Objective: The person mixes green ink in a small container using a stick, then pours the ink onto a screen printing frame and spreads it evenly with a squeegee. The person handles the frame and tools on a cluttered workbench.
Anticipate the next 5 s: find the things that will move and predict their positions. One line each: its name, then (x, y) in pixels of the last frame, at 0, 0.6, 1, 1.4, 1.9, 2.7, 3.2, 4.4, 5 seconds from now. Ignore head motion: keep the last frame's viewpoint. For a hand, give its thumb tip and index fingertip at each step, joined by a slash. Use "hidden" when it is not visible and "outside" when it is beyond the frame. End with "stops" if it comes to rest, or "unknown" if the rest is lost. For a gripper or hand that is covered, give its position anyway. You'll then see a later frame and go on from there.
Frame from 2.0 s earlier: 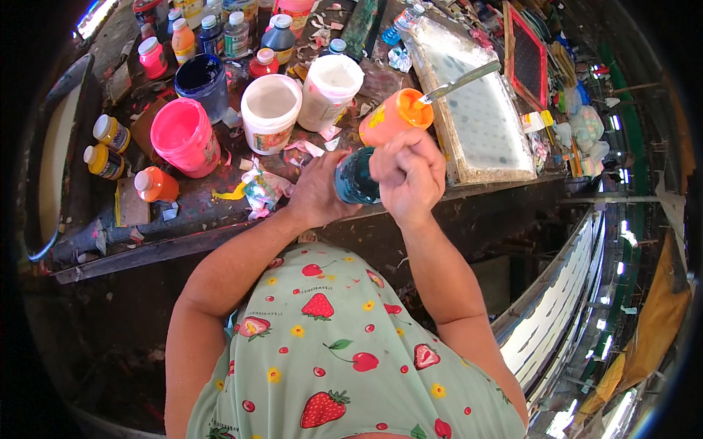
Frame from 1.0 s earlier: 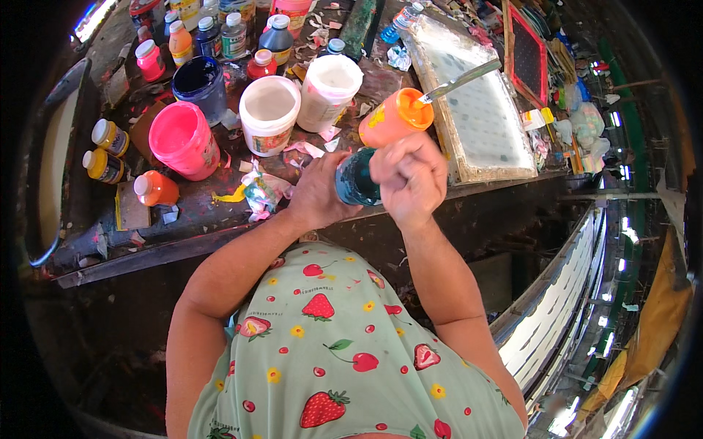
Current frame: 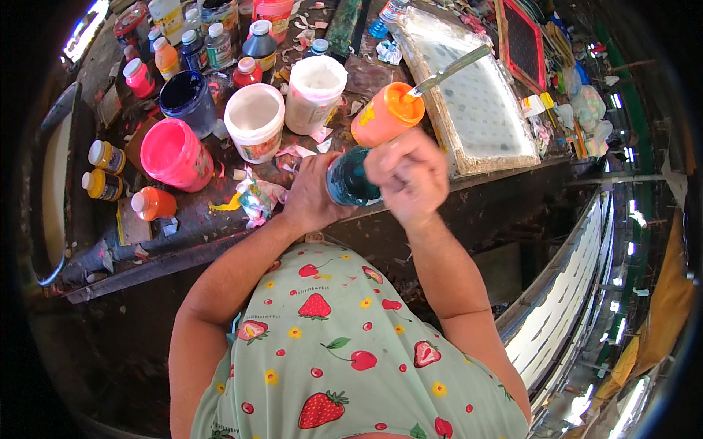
stirring stick coated in green ink: (386, 179) (387, 179) (388, 179) (413, 175) (371, 171) (362, 183) (387, 170) (438, 177) (395, 169)
right hand: (399, 164)/(387, 166) (363, 148)/(349, 153) (447, 133)/(434, 117) (536, 141)/(515, 123) (460, 122)/(421, 142) (453, 138)/(411, 166) (532, 137)/(488, 158) (607, 171)/(581, 184) (521, 134)/(478, 147)

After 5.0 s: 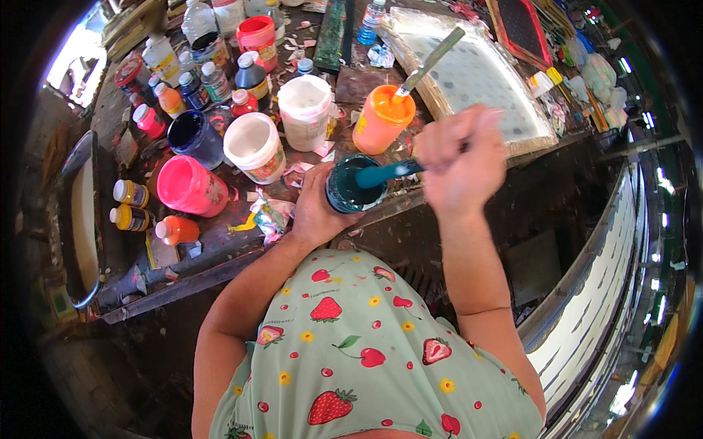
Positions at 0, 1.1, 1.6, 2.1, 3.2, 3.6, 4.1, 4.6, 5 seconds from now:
stirring stick coated in green ink: (393, 171) (369, 159) stops
dark pigment bottle: (305, 72) (305, 72) (305, 72) (305, 72) (305, 72) (311, 72) (240, 30) (222, 240) (257, 219)
light blue bottle cap: (305, 65) (305, 65) (305, 65) (305, 65) (305, 65) (306, 58) outside (209, 235) (253, 211)
crumpled paint-stained rag: (270, 215) (283, 215) stops
left hand: (358, 212)/(338, 164) (259, 230)/(267, 212) (260, 221)/(261, 210) (239, 236)/(223, 185) (278, 78)/(315, 60) (291, 77)/(310, 59) (222, 41)/outside (243, 246)/(195, 211) (278, 224)/(241, 187)
right hand: (500, 110)/(456, 134) (492, 173)/(492, 163) (476, 154)/(475, 143) (480, 156)/(480, 147) (505, 246)/(508, 239) (516, 281)/(519, 274) (513, 200)/(519, 192) (357, 235)/(353, 237) (253, 225)/(249, 206)

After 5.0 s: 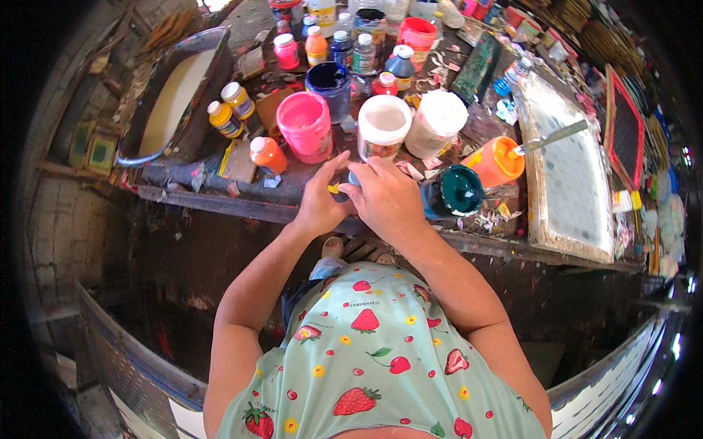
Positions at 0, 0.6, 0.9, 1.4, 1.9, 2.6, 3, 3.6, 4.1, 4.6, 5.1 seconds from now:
dark pigment bottle: (347, 188) (350, 181) (358, 192) (394, 181) (427, 173) (434, 162) (436, 157) (441, 155) (445, 154) (449, 155) (452, 157)
light blue bottle cap: (355, 178) (369, 175) (389, 194) (528, 242) (561, 265) (563, 272) (562, 271) (562, 269) stops
left hand: (359, 203)/(345, 154) (359, 197)/(360, 160) (367, 212)/(382, 172) (381, 194)/(405, 150) (396, 179)/(438, 144) (397, 166)/(445, 137) (400, 159)/(449, 134) (404, 155)/(455, 134) (407, 154)/(461, 137) (406, 154)/(466, 135) (411, 155)/(469, 142)
right hand: (346, 190)/(353, 172) (357, 188)/(374, 175) (376, 208)/(388, 188) (503, 240)/(530, 224) (545, 263)/(567, 254) (546, 269)/(566, 261) (545, 269)/(565, 261) (544, 266)/(566, 258) stops

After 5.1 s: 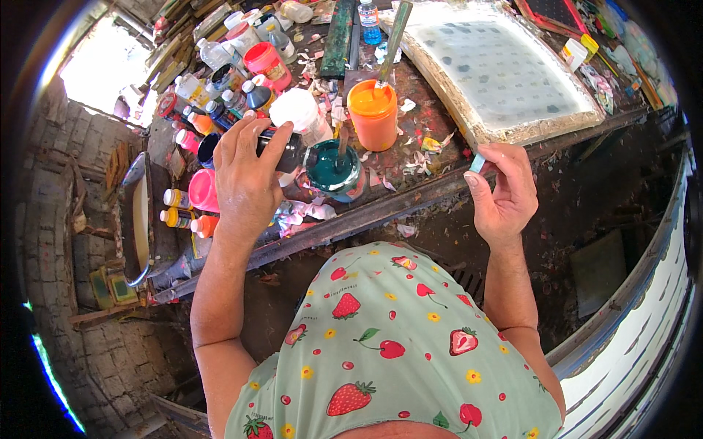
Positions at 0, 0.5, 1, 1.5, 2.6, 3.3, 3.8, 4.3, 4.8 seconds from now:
stirring stick coated in green ink: (343, 144) (343, 144) (343, 144) (343, 144) hidden (337, 166) (318, 164) (307, 166) (310, 171)
dark pigment bottle: (280, 150) (281, 154) (285, 170) (290, 191) (253, 227) (259, 197) (252, 193) stops
light blue bottle cap: (477, 164) (477, 168) (458, 173) (355, 198) (225, 225) (250, 188) (239, 184) stops
left hand: (264, 170)/(288, 127) (265, 172)/(284, 129) (280, 190)/(279, 145) (295, 203)/(301, 168) (282, 236)/(261, 204) (282, 200)/(254, 186) (270, 226)/(250, 210) (369, 201)/(334, 148) (369, 209)/(345, 162)
right hand: (466, 171)/(480, 147) (466, 175)/(481, 152) (451, 183)/(461, 159) (369, 212)/(366, 185) (283, 232)/(257, 219) (364, 113)/(350, 123) (317, 115)/(305, 124) (307, 100)/(296, 99) (303, 136)/(290, 137)

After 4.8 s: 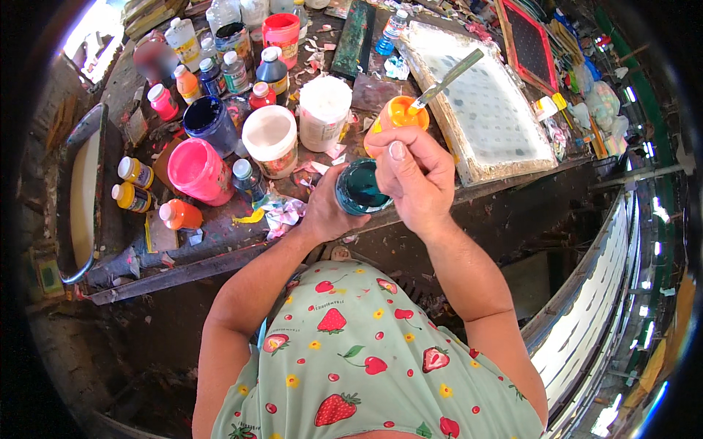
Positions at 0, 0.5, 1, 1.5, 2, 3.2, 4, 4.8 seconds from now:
stirring stick coated in green ink: (384, 176) (383, 182) (381, 187) (379, 192) hidden (379, 193) (380, 188) hidden
right hand: (397, 141)/(373, 136) (404, 128)/(382, 121) (379, 142)/(360, 133) (400, 148)/(378, 139) (393, 148)/(382, 147) (408, 157)/(397, 161) (399, 146)/(390, 150) (383, 153)/(378, 157)

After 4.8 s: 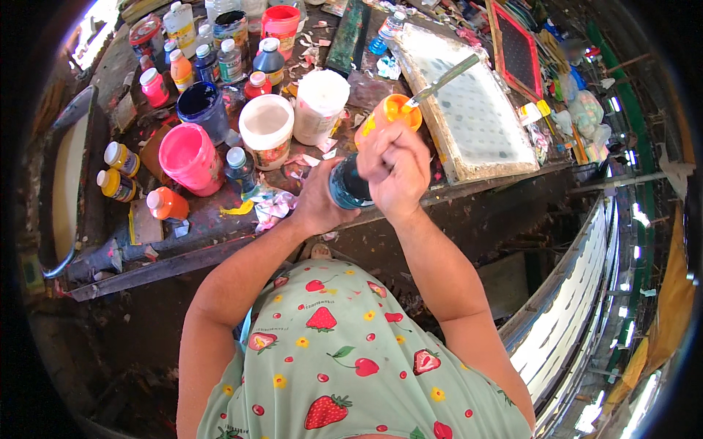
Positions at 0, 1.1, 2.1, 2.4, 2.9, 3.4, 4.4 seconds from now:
right hand: (383, 147)/(378, 150) (385, 160)/(381, 165) (383, 160)/(381, 165) (385, 162)/(383, 167) (393, 153)/(387, 159) (396, 154)/(396, 161) (382, 157)/(377, 163)

